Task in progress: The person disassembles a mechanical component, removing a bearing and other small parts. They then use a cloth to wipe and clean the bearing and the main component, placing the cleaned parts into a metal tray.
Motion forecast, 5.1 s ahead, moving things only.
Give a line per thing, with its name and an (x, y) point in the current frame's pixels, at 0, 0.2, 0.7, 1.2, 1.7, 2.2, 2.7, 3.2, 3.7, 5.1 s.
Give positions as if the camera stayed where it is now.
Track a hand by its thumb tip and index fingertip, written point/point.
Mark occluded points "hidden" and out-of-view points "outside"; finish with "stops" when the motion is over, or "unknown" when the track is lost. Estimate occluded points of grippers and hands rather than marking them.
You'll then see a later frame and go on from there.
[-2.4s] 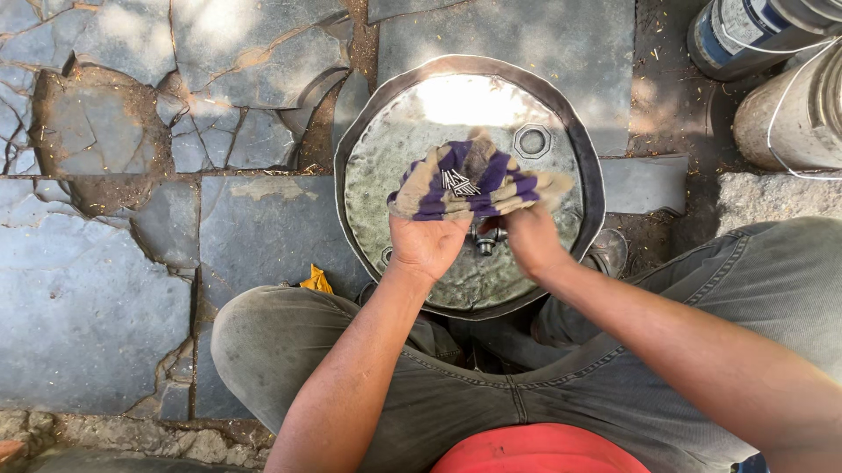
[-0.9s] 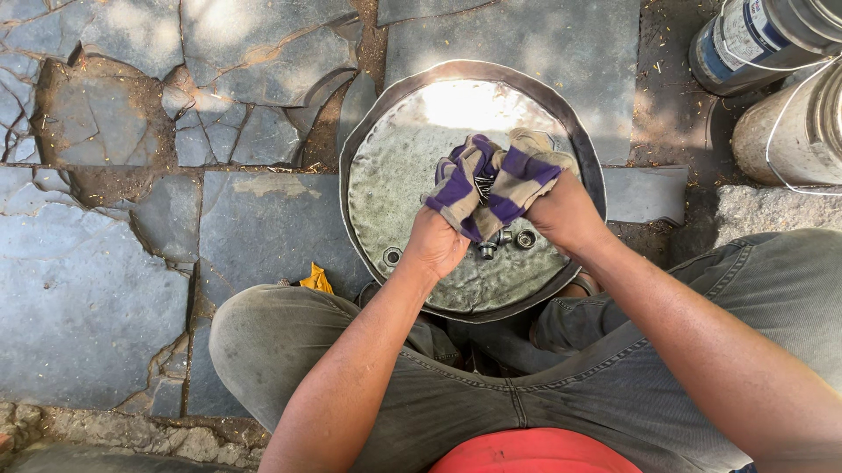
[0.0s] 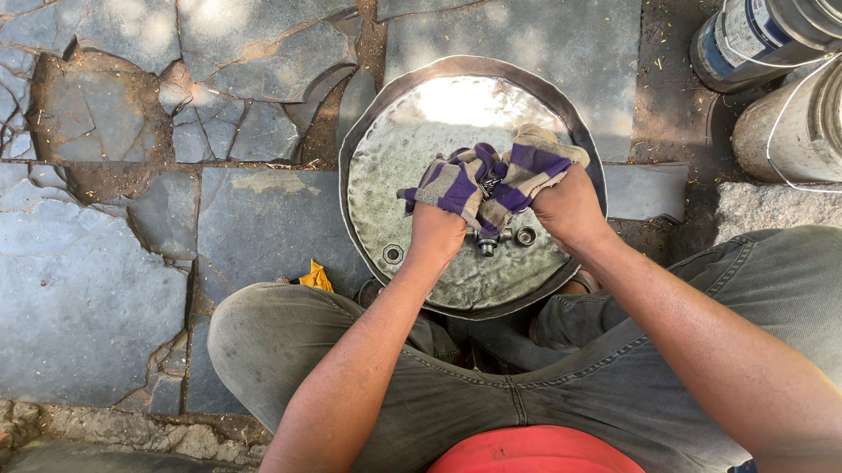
left hand: (477, 191)/(472, 170) (482, 190)/(475, 171) (476, 195)/(464, 173) (470, 196)/(464, 166) (476, 200)/(475, 173) (483, 201)/(465, 161) (472, 207)/(481, 192) (477, 200)/(481, 182) (470, 201)/(476, 176) (479, 206)/(479, 171)

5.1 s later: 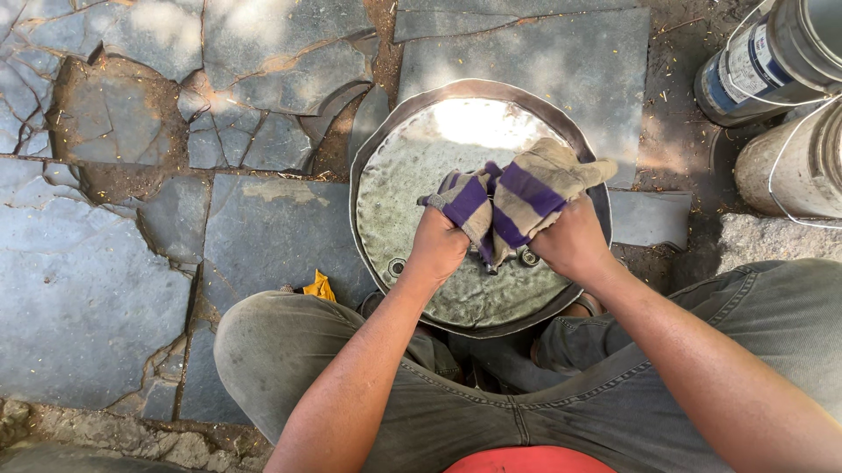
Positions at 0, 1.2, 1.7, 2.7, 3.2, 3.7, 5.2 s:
purple and beige striped cloth: (510, 200) (510, 202) (502, 206) (499, 202) (500, 199) (504, 184) (512, 199)
bunch of steel needle rollers: hidden (492, 207) hidden hidden hidden (484, 191) (494, 194)
left hand: (485, 221)/(487, 186) (478, 226)/(486, 207) (481, 221)/(488, 196) (487, 220)/(490, 197) (480, 212)/(491, 200) (459, 204)/(468, 188) (455, 200)/(478, 189)
right hand: (521, 216)/(517, 192) (515, 208)/(516, 184) (504, 222)/(506, 191) (508, 212)/(506, 192) (511, 209)/(507, 193) (514, 202)/(515, 177) (551, 189)/(547, 176)

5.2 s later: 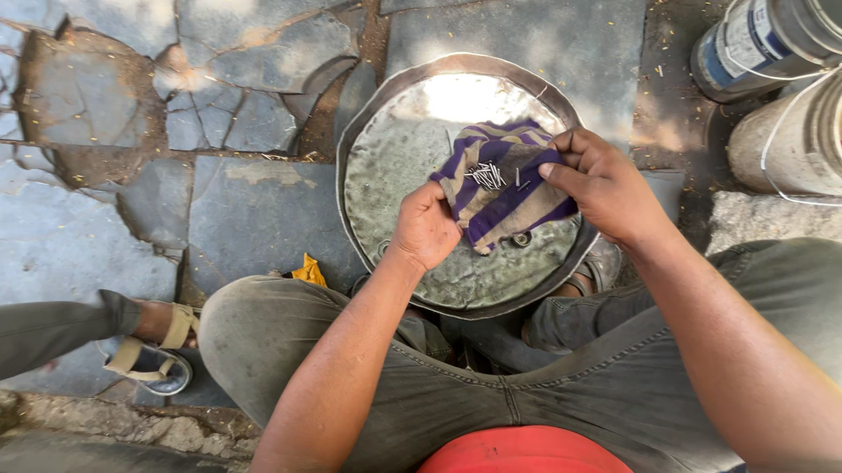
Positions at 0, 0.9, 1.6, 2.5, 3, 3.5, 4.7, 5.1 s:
purple and beige striped cloth: (505, 181) (508, 197) (507, 191) (485, 203) (486, 202) (499, 204) (487, 189) (485, 200)
bunch of steel needle rollers: (487, 176) (499, 185) (506, 183) hidden hidden (498, 201) stops
left hand: (446, 183)/(471, 170) (453, 186)/(478, 175) (476, 197)/(489, 193) (481, 202)/(493, 202) (484, 205)/(492, 198) (478, 204)/(489, 191) (473, 214)/(490, 184) (481, 218)/(494, 188)
right hand: (546, 170)/(542, 156) (532, 186)/(548, 173) (527, 179)/(530, 166) (506, 210)/(509, 196) (505, 214)/(513, 191) (514, 193)/(513, 189) (517, 197)/(503, 185) (502, 207)/(503, 185)

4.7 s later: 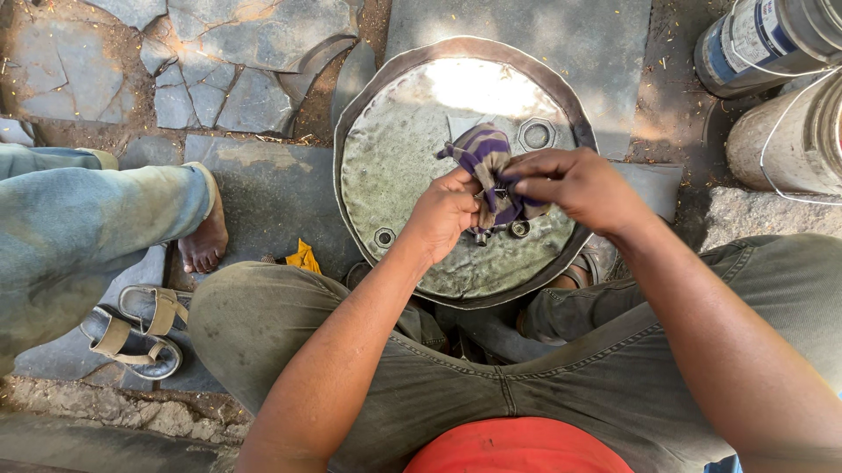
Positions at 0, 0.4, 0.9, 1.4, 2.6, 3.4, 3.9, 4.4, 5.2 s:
purple and beige striped cloth: (492, 179) (490, 189) (493, 183) (504, 190) (496, 189) (492, 193) (499, 195) (498, 198) (507, 195)
left hand: (476, 203)/(495, 174) (485, 207)/(499, 177) (487, 213)/(506, 175) (484, 189)/(494, 174) (486, 191)/(495, 187) (488, 189)/(497, 177) (496, 207)/(502, 181) (485, 192)/(495, 179) (482, 185)/(489, 172)
right hand: (523, 188)/(510, 174) (507, 197)/(508, 175) (507, 199)/(515, 175) (515, 180)/(514, 167) (516, 191)/(512, 175) (508, 206)/(506, 179) (514, 188)/(515, 175) (518, 185)/(508, 179) (528, 176)/(516, 160)

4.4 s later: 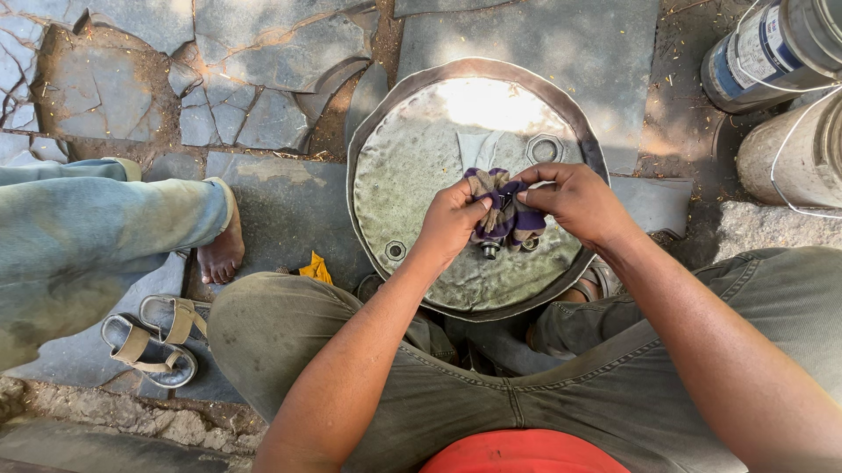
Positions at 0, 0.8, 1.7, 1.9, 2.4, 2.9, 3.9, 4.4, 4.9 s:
purple and beige striped cloth: (504, 209) (512, 206) (519, 209) (524, 210) (519, 208) (521, 210) (523, 212) (522, 211) (515, 216)
left hand: (491, 202)/(501, 190) (488, 196)/(495, 183) (495, 199)/(508, 183) (499, 203)/(511, 185) (505, 208)/(510, 187) (500, 210)/(509, 193) (504, 209)/(510, 196) (503, 215)/(509, 197) (504, 206)/(509, 189)
right hand: (523, 196)/(514, 190) (533, 187)/(521, 171) (528, 192)/(538, 187) (525, 192)/(524, 183) (530, 190)/(530, 176) (530, 199)/(542, 186) (532, 210)/(538, 186) (540, 205)/(545, 186) (519, 204)/(524, 203)

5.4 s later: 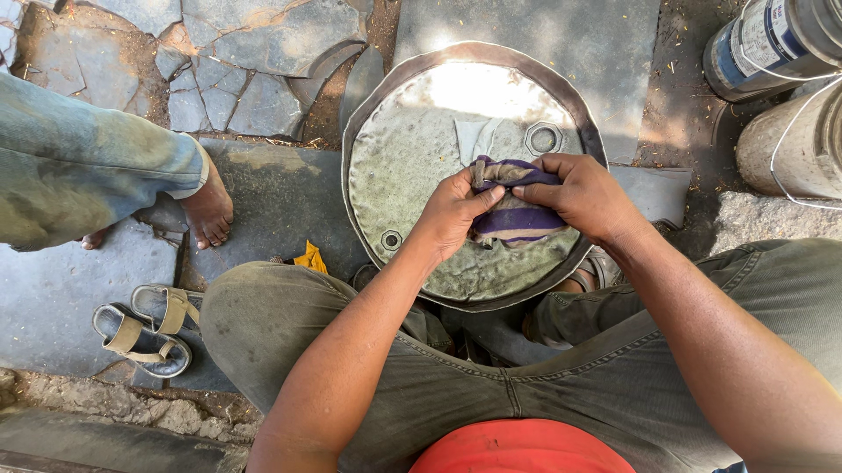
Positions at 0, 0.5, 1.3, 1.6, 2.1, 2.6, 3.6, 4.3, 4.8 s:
purple and beige striped cloth: (516, 202) (519, 202) (510, 203) (512, 199) (516, 200) (510, 202) (515, 200) (562, 197) (544, 215)
bunch of steel needle rollers: hidden hidden hidden hidden hidden hidden hidden (523, 183) (508, 211)
left hand: (500, 191)/(504, 178) (503, 196)/(510, 191) (491, 171)/(505, 179) (492, 179)/(505, 177) (490, 180)/(502, 174) (478, 164)/(493, 170) (486, 169)/(500, 167) (515, 187)/(535, 157) (496, 229)/(519, 190)
right hand: (520, 193)/(525, 191) (522, 193)/(544, 181) (510, 199)/(532, 196) (513, 195)/(539, 191) (516, 189)/(543, 185) (510, 199)/(532, 190) (527, 188)/(545, 182) (587, 188)/(592, 176) (563, 204)/(573, 182)

